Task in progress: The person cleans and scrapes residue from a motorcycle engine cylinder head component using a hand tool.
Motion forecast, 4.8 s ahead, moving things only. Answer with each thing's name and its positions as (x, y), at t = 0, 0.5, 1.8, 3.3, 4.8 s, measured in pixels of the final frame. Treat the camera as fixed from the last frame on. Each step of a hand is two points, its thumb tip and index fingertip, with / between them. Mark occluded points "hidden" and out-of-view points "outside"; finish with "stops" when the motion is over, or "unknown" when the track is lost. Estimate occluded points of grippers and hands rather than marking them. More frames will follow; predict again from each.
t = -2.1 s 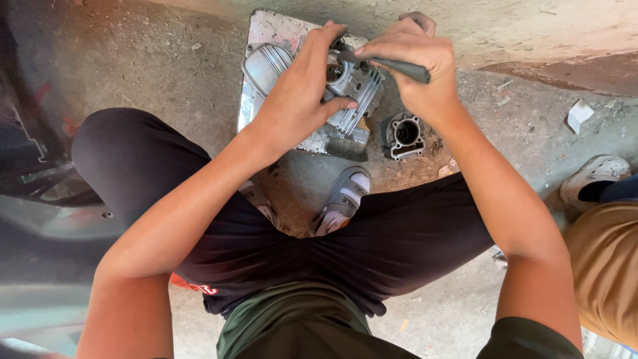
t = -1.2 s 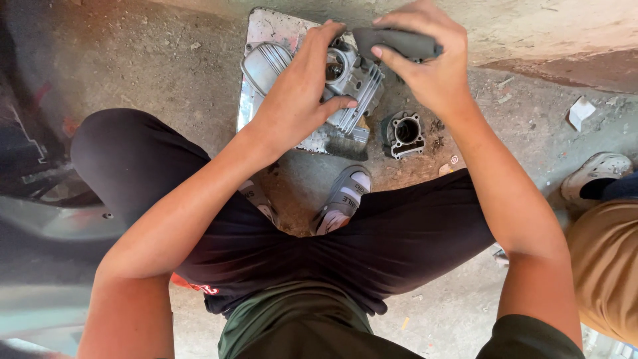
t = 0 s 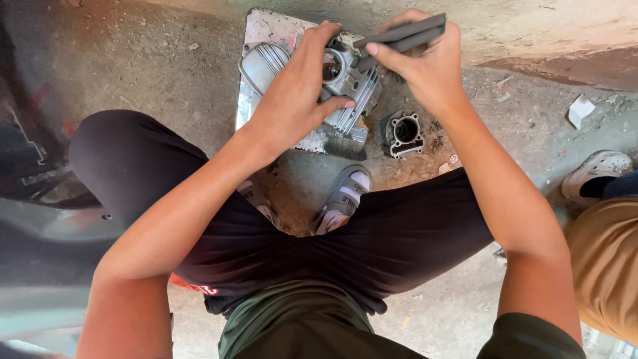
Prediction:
rolled dark gray sandpaper: (402, 38) (400, 39) (398, 43) (386, 50) (402, 42)
left hand: (354, 105)/(335, 24) (352, 105)/(336, 25) (352, 103)/(356, 51) (352, 104)/(332, 30) (351, 103)/(331, 26)
right hand: (370, 47)/(380, 38) (372, 54)/(377, 45) (375, 65)/(377, 51) (363, 52)/(367, 38) (386, 53)/(383, 42)

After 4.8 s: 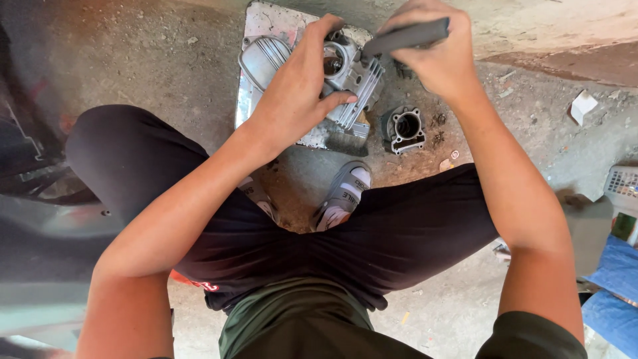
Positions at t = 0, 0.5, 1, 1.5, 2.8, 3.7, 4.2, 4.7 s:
rolled dark gray sandpaper: (406, 37) (413, 25) (397, 19) (375, 14) (358, 38) (365, 24) (369, 27) (373, 20)
left hand: (354, 99)/(335, 20) (347, 119)/(348, 34) (331, 123)/(335, 20) (333, 115)/(335, 25) (334, 110)/(329, 26) (330, 105)/(337, 21) (332, 102)/(339, 17) (332, 92)/(329, 37)
right hand: (390, 49)/(387, 37) (403, 47)/(405, 22) (391, 38)/(400, 4) (388, 2)/outside (355, 29)/(360, 1) (366, 24)/outside (370, 27)/outside (382, 12)/outside

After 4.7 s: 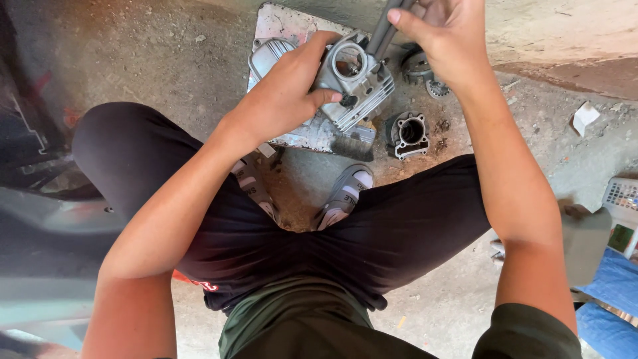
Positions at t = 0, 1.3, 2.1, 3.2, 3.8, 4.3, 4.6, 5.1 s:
silver finned cylinder head: (354, 81) (358, 79) (358, 78) (363, 70) (357, 78) stops
rolled dark gray sandpaper: (386, 27) (412, 30) (420, 120) (431, 83) (426, 70) (430, 69) (434, 81) (426, 85)
left hand: (343, 97)/(342, 43) (343, 84)/(348, 31) (341, 84)/(346, 29) (334, 41)/(322, 25) (322, 53)/(307, 53) (345, 96)/(327, 40) (329, 109)/(316, 46) (330, 112)/(324, 51)
right hand: (395, 19)/outside (423, 18)/(433, 2) (388, 116)/(388, 80) (395, 94)/(404, 70) (394, 76)/(396, 68) (395, 84)/(402, 59) (383, 106)/(401, 60) (382, 111)/(396, 51)

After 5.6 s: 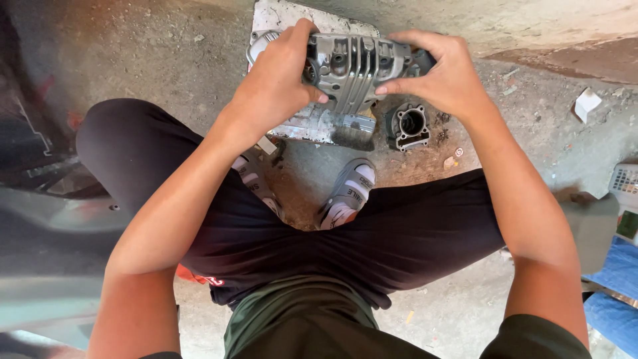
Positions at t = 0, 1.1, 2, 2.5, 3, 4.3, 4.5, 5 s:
rolled dark gray sandpaper: (423, 61) (430, 59) (387, 23) (362, 25) hidden (355, 44) (359, 37) (357, 37)
left hand: (324, 100)/(314, 37) (334, 101)/(330, 35) (331, 102)/(331, 35) (337, 107)/(340, 36) (337, 102)/(339, 36) (338, 104)/(335, 41) stops
right hand: (380, 95)/(387, 41) (396, 101)/(401, 47) (397, 7)/outside (362, 16)/outside unknown

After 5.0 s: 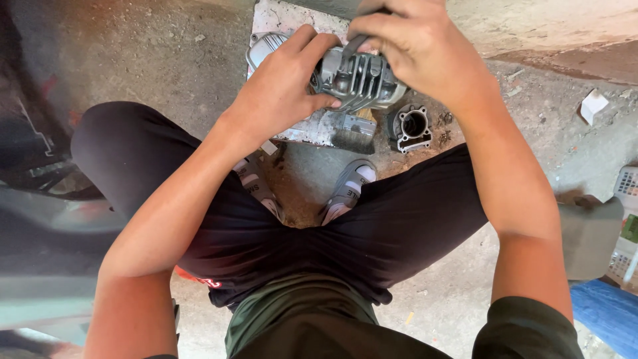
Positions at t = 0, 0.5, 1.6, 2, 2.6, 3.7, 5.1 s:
rolled dark gray sandpaper: (358, 42) (356, 47) (358, 44) (363, 39) (360, 35) (361, 17) (364, 23)
left hand: (338, 108)/(338, 46) (338, 107)/(335, 41) (338, 110)/(342, 40) (335, 108)/(331, 44) (347, 96)/(334, 25) (347, 96)/(335, 22) (348, 101)/(343, 26)
right hand: (358, 49)/(350, 38) (366, 55)/(349, 55) (369, 59)/(348, 63) (373, 60)/(349, 59) (369, 40)/(355, 29) (360, 32)/(347, 25) (375, 33)/(355, 24)

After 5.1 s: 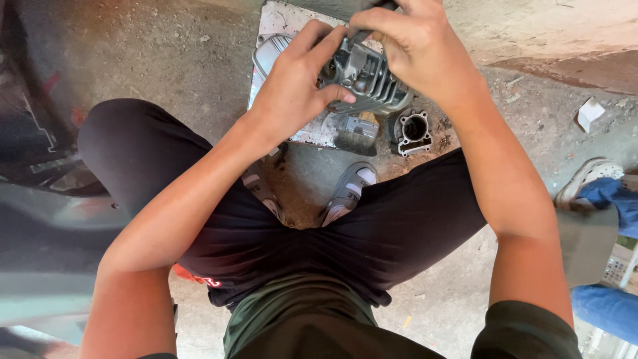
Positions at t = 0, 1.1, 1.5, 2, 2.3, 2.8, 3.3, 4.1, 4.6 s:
rolled dark gray sandpaper: (369, 25) (369, 28) (385, 44) (390, 39) (388, 42) (388, 48) (381, 54) (386, 38) (377, 54)
right hand: (379, 35)/(360, 26) (382, 39)/(361, 33) (395, 55)/(374, 47) (399, 54)/(378, 44) (404, 57)/(378, 50) (397, 68)/(372, 60) (391, 76)/(365, 70) (399, 51)/(373, 44) (384, 69)/(369, 63)

